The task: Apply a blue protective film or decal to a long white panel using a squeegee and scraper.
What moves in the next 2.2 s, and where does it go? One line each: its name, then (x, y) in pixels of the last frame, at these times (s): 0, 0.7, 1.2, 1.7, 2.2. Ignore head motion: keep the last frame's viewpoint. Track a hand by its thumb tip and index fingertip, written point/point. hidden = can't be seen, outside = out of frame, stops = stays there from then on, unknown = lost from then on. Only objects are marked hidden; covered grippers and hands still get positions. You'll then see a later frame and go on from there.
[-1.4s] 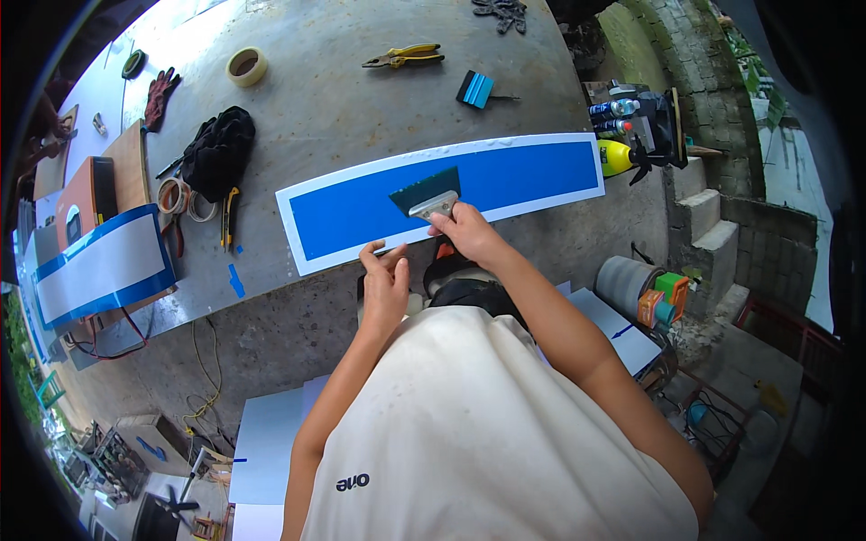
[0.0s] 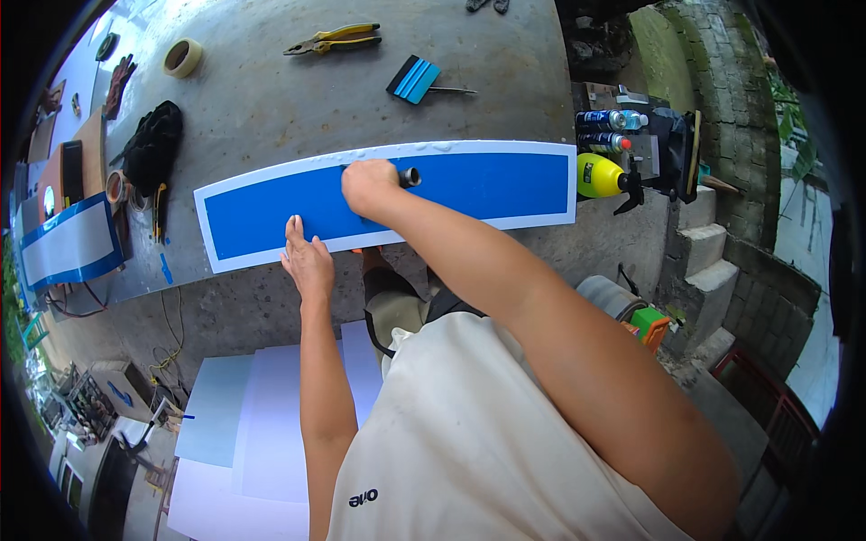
dark-bladed squeegee with metal handle: (371, 183) (395, 187) (548, 181) (455, 201) (571, 197)
left hand: (314, 239)/(293, 217) (326, 253)/(309, 230) (329, 268)/(309, 246) (341, 292)/(321, 270) (336, 297)/(315, 276)
right hand: (356, 191)/(358, 188) (382, 188)/(384, 181) (545, 180)/(554, 174) (446, 197)/(445, 195) (570, 196)/(579, 189)

